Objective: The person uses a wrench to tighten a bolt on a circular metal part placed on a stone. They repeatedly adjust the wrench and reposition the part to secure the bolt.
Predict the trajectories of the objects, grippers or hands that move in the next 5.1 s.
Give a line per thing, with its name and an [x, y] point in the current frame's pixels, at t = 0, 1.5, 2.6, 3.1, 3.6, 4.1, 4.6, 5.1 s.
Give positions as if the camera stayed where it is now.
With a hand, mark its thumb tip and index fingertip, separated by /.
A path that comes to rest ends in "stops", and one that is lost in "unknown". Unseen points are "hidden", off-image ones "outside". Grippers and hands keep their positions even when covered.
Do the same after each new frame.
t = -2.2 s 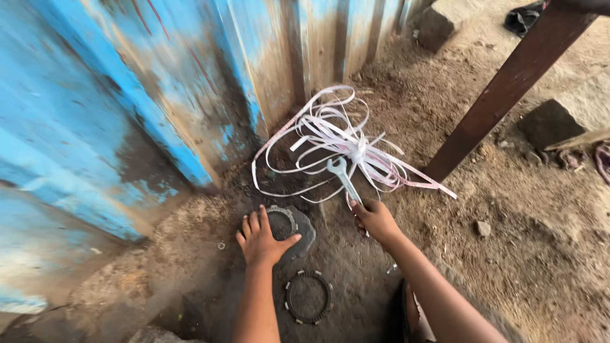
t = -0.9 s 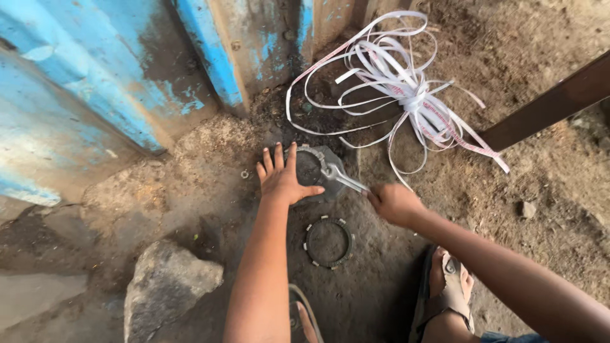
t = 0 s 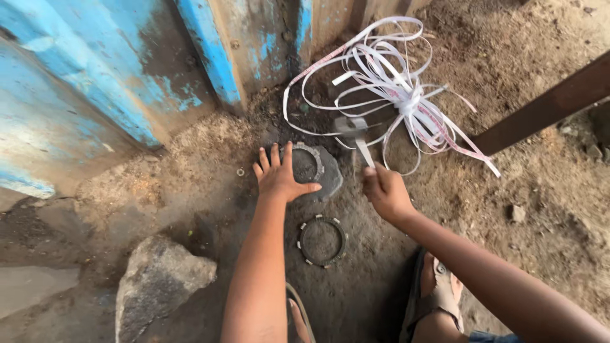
silver open-end wrench: [367, 157] [354, 175] [347, 178] [355, 178] [365, 154] [340, 187] [346, 177] [362, 164]
right hand: [363, 174]/[365, 186] [360, 175]/[368, 187] [357, 171]/[366, 181] [360, 180]/[369, 183] [363, 170]/[365, 179] [347, 186]/[356, 192] [351, 183]/[362, 190] [357, 174]/[365, 185]

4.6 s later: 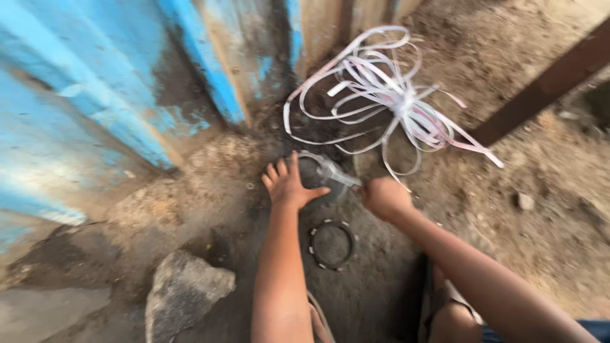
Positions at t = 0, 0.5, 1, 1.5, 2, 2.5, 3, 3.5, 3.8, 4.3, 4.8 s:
silver open-end wrench: [351, 182] [366, 168] [361, 171] [360, 163] [353, 189] [348, 187] [400, 164] [357, 180] [368, 179] [368, 170] [381, 133]
left hand: [326, 195]/[291, 152] [326, 196]/[290, 153] [327, 195]/[291, 153] [327, 195]/[291, 152] [327, 193]/[291, 151] [327, 191]/[290, 151] [277, 163]/[257, 163] [328, 185]/[290, 155] [324, 198]/[293, 150] stops
right hand: [357, 187]/[368, 193] [362, 178]/[371, 188] [359, 189]/[368, 195] [359, 183]/[366, 189] [360, 187]/[368, 190] [352, 191]/[367, 198] [393, 168]/[389, 182] [358, 190]/[358, 202] [372, 186]/[379, 195] [375, 181]/[383, 181] [377, 148]/[382, 164]

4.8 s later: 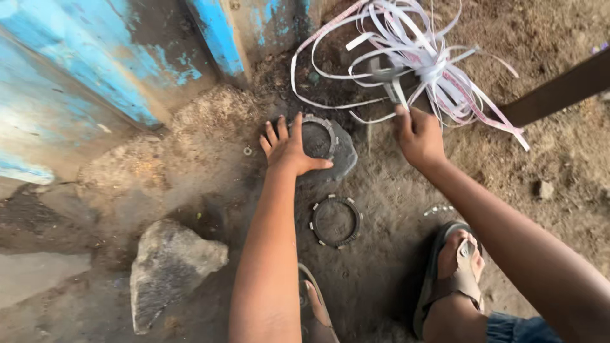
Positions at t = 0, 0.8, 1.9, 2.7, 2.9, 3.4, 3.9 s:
silver open-end wrench: [399, 99] [399, 102] [379, 132] [358, 156] [376, 130] [362, 132] [355, 152]
right hand: [393, 116]/[395, 134] [396, 117]/[393, 140] [371, 149]/[374, 146] [362, 160]/[378, 167] [371, 142]/[380, 149] [364, 152]/[376, 162] [357, 156]/[376, 168]

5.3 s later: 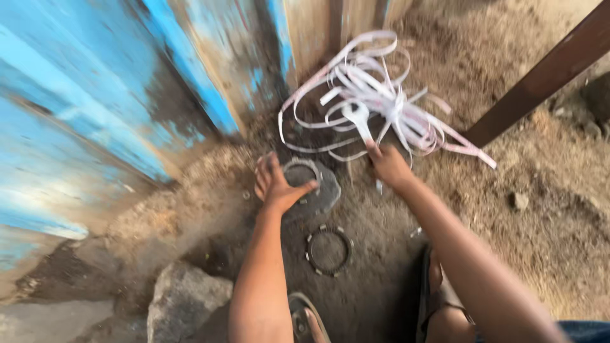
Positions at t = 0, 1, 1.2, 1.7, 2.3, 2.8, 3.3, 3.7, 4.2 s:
silver open-end wrench: [368, 141] [356, 133] [355, 136] [330, 170] [250, 213] [256, 218] [274, 216] stops
left hand: [316, 184]/[270, 150] [247, 162]/[250, 155] [260, 163]/[262, 159] [325, 209]/[316, 185] [254, 217]/[267, 227] [260, 225]/[270, 240] [277, 224]/[284, 240] stops
right hand: [366, 140]/[371, 167] [349, 132]/[341, 150] [353, 131]/[343, 152] [324, 176]/[311, 179] [303, 209]/[329, 162] [311, 205]/[328, 159] [311, 212]/[323, 165] [311, 211]/[307, 162] [310, 209]/[295, 169]

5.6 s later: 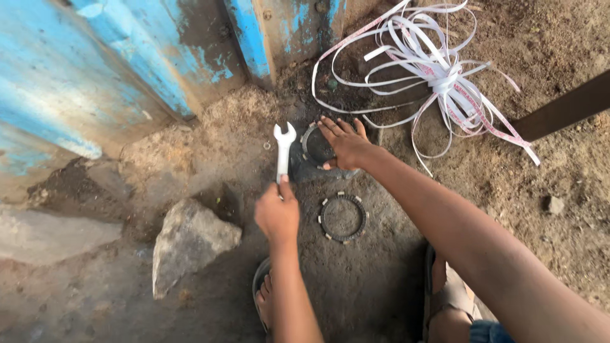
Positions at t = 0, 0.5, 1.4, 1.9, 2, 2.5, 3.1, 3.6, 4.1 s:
silver open-end wrench: [283, 166] [281, 165] [286, 161] [293, 177] [285, 177] [291, 171] [294, 159] [294, 173] [290, 178]
left hand: [286, 175]/[285, 191] [275, 172]/[265, 182] [288, 174]/[281, 183] [289, 189]/[281, 196] [289, 189]/[281, 195] [285, 175]/[280, 187] [290, 176]/[285, 186] [290, 181]/[283, 192] [295, 187]/[291, 192]

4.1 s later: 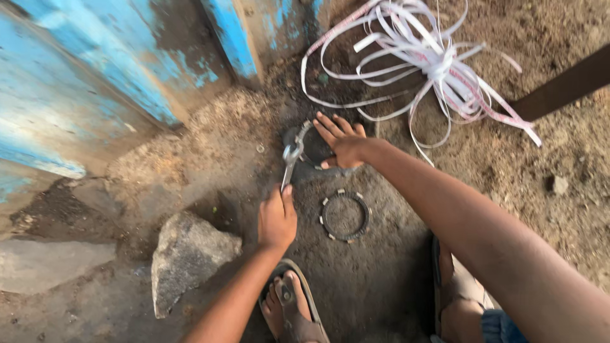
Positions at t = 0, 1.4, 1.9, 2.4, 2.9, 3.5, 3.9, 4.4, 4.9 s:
silver open-end wrench: [287, 178] [299, 185] [279, 168] [296, 185] [278, 174] [296, 167] [279, 162] [308, 185] [296, 190]
left hand: [293, 188]/[289, 193] [297, 192]/[299, 206] [288, 182]/[288, 190] [295, 191]/[294, 202] [290, 188]/[291, 195] [301, 183]/[300, 193] [288, 179]/[289, 190] [309, 191]/[306, 202] [299, 200]/[300, 206]

